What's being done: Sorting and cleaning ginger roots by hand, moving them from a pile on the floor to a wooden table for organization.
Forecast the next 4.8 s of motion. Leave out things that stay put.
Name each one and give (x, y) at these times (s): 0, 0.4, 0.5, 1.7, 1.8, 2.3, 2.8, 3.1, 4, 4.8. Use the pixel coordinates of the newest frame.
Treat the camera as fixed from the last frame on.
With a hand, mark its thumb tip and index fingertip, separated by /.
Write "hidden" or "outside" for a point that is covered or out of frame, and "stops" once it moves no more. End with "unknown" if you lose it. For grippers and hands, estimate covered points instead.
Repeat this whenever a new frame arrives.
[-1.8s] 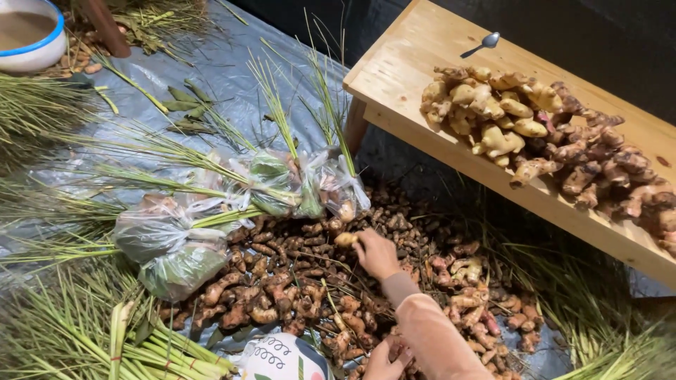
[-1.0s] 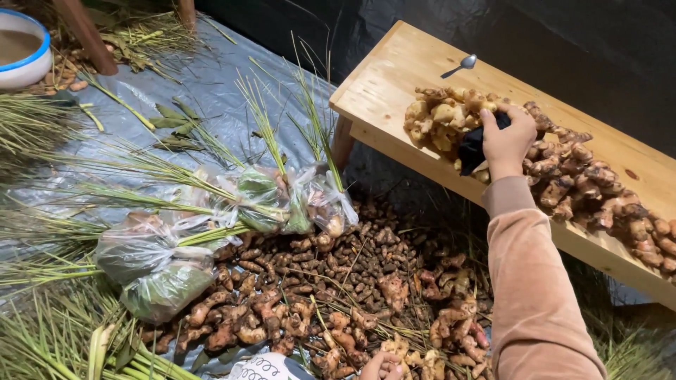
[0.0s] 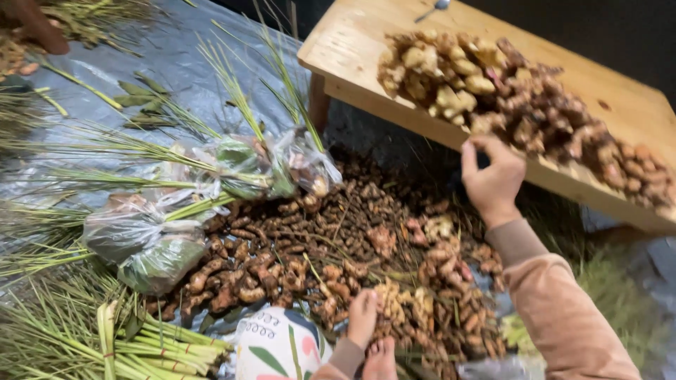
black cloth: (478, 161) (513, 315) (518, 336) outside outside outside outside outside outside outside
large branched reddish ginger root: (440, 265) (440, 265) (440, 265) (440, 265) (440, 265) (445, 252) (469, 305) (482, 379) (434, 377) outside
left hand: (373, 296)/(379, 300) (357, 283)/(371, 284) (359, 283)/(372, 283) outside/(476, 374) (454, 330)/(453, 316) (445, 277)/(435, 263) (462, 328)/(465, 315) outside/(474, 374) outside/(426, 370) outside
right hand: (470, 147)/(472, 142) (505, 301)/(510, 293) (508, 313)/(514, 306) outside outside outside outside/(542, 379) outside/(489, 365) outside outside

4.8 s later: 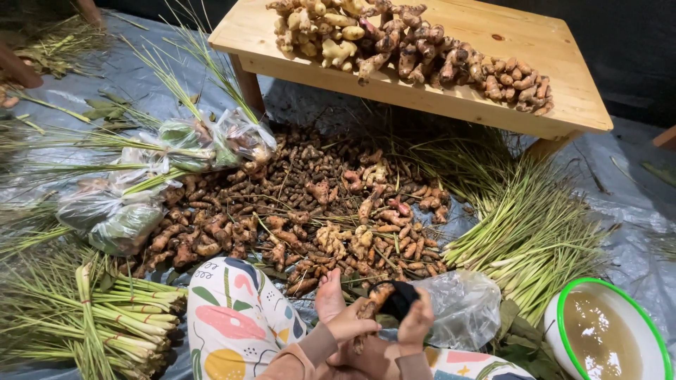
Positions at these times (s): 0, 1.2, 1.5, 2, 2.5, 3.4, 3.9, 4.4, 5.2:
black cloth: (399, 300) (429, 298) (390, 286) (390, 306) (366, 298) (366, 283) (376, 292) (381, 286) (356, 292)
large branched reddish ginger root: (370, 306) (360, 303) (369, 305) (371, 306) (359, 277) (358, 294) (362, 296) (361, 300) (356, 313)
left hand: (377, 326)/(375, 310) (367, 322)/(358, 297) (370, 328)/(363, 294) (367, 336)/(369, 278) (353, 274)/(352, 263) (363, 311)/(359, 294) (359, 287)/(371, 287) (363, 296)/(363, 288) (366, 317)/(365, 314)
right hand: (418, 303)/(407, 290) (449, 289)/(439, 284) (396, 292)/(396, 283) (392, 293)/(387, 293) (367, 305)/(366, 291) (363, 290)/(374, 262) (382, 299)/(383, 282) (384, 289)/(383, 271) (362, 295)/(356, 278)

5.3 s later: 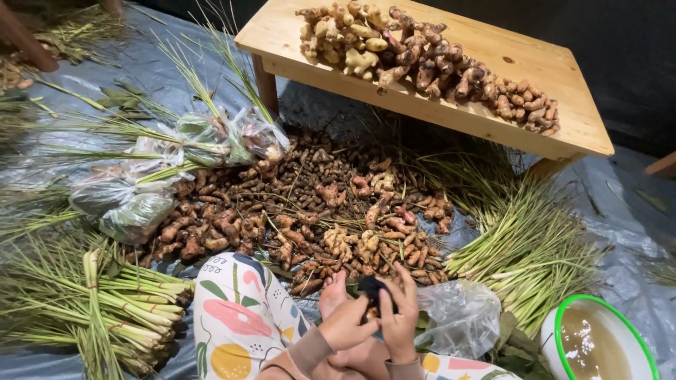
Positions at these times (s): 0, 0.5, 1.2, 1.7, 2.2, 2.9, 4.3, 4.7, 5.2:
black cloth: (373, 290) (435, 289) (402, 299) (433, 299) (378, 284) (407, 297) (409, 284) (345, 280) (364, 315)
large branched reddish ginger root: (372, 311) (390, 305) (380, 322) (364, 283) (355, 285) (348, 262) (366, 280) (346, 266) (337, 274)
left hand: (375, 319)/(370, 311) (377, 325)/(384, 299) (373, 310)/(353, 274) (362, 294)/(354, 271) (361, 293)/(353, 269) (344, 275)/(335, 252) (354, 279)/(361, 261) (331, 275)/(338, 255) (330, 270)/(356, 263)
right hand: (383, 292)/(380, 277) (454, 295)/(443, 282) (426, 290)/(414, 286) (435, 285)/(444, 275) (368, 288)/(371, 271) (408, 296)/(409, 287) (416, 294)/(418, 272) (338, 323)/(331, 301) (365, 326)/(374, 299)

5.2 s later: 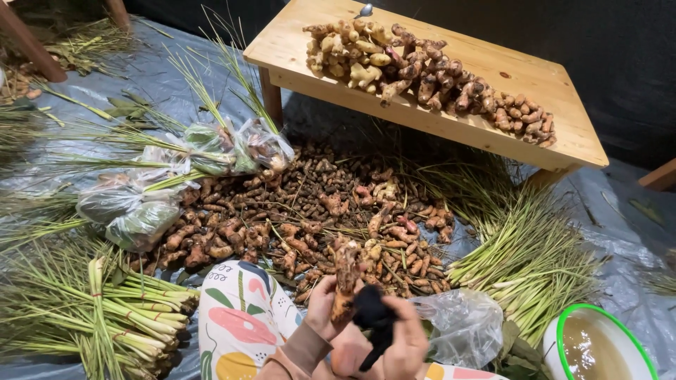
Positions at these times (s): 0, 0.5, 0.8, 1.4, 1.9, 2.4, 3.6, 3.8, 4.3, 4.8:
black cloth: (374, 318) (362, 284) (366, 287) (374, 328) (367, 292) (358, 313) (423, 299) (388, 288) (387, 303) (384, 298)
large branched reddish ginger root: (345, 279) (350, 283) (353, 292) (351, 279) (355, 279) (350, 280) (356, 281) (359, 287) (364, 292) (362, 311)
left hand: (339, 274)/(364, 268) (337, 285)/(348, 288) (341, 282)/(357, 281) (337, 267)/(362, 259) (341, 277)/(360, 274) (329, 270)/(354, 264) (364, 289)/(360, 267) (363, 304)/(362, 268) (373, 305)/(371, 281) (367, 311)/(371, 292)
right hand: (375, 329)/(384, 302) (350, 304)/(361, 282) (354, 306)/(361, 291) (368, 332)/(367, 313) (351, 303)/(361, 284) (361, 323)/(357, 310) (419, 306)/(420, 291) (385, 299)/(381, 281) (393, 303)/(388, 291) (381, 299)/(374, 286)

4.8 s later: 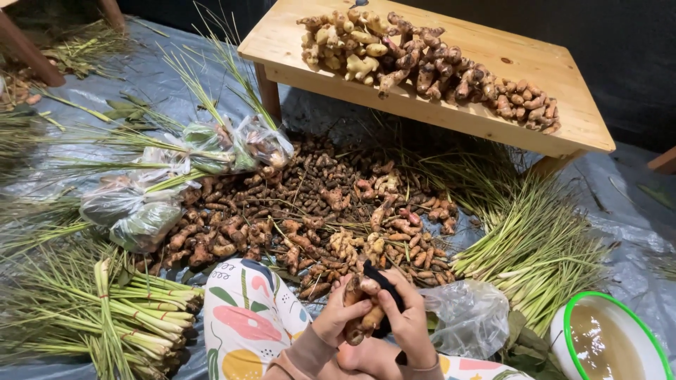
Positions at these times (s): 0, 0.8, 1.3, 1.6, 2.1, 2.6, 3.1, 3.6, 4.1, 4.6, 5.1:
black cloth: (384, 291) (384, 271) (367, 294) (388, 272) (393, 284) (421, 293) (412, 299) (383, 278) (374, 307) (346, 282) (381, 306)
large branched reddish ginger root: (362, 305) (364, 294) (355, 287) (362, 288) (373, 305) (372, 300) (379, 309) (365, 288) (346, 265) stops
left hand: (368, 305)/(372, 286) (353, 273)/(370, 272) (345, 270)/(360, 272) (367, 288)/(370, 261) (368, 294)/(380, 287) (371, 290)/(375, 284) (382, 304)/(385, 293) (355, 273)/(369, 275) (334, 263)/(337, 249) (333, 269)/(341, 253) (326, 263)/(333, 241)
right hand: (381, 293)/(374, 280) (375, 293)/(373, 281) (368, 307)/(367, 292) (385, 291)/(388, 268) (391, 286)/(398, 262) (426, 288)/(432, 285) (435, 276)/(421, 263) (379, 295)/(370, 279) (379, 314)/(364, 305) (346, 302)/(339, 281) (401, 298)/(396, 283)

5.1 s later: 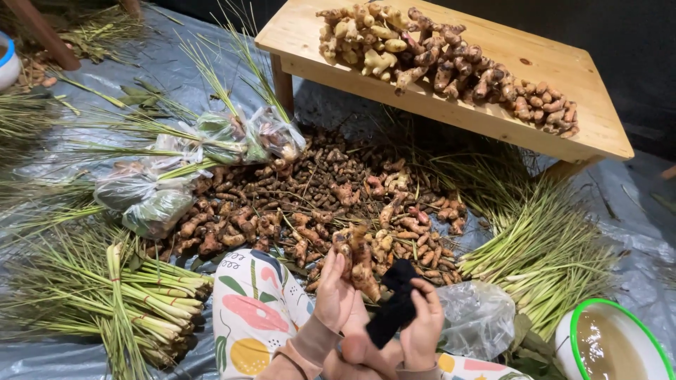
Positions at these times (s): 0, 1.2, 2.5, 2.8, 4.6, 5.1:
black cloth: (394, 303) (403, 285) (360, 265) (338, 275) (445, 80) (434, 79)
large branched reddish ginger root: (357, 261) (362, 274) (351, 277) (341, 299) (454, 25) (436, 28)
left hand: (341, 257)/(349, 235) (345, 261)/(363, 258) (341, 259)/(370, 260) (329, 269)/(349, 271) unknown
right hand: (415, 296)/(410, 281) (401, 295)/(406, 279) (403, 299)/(407, 269) (352, 303)/(342, 287) (457, 42)/(460, 40) (437, 42)/(448, 34)

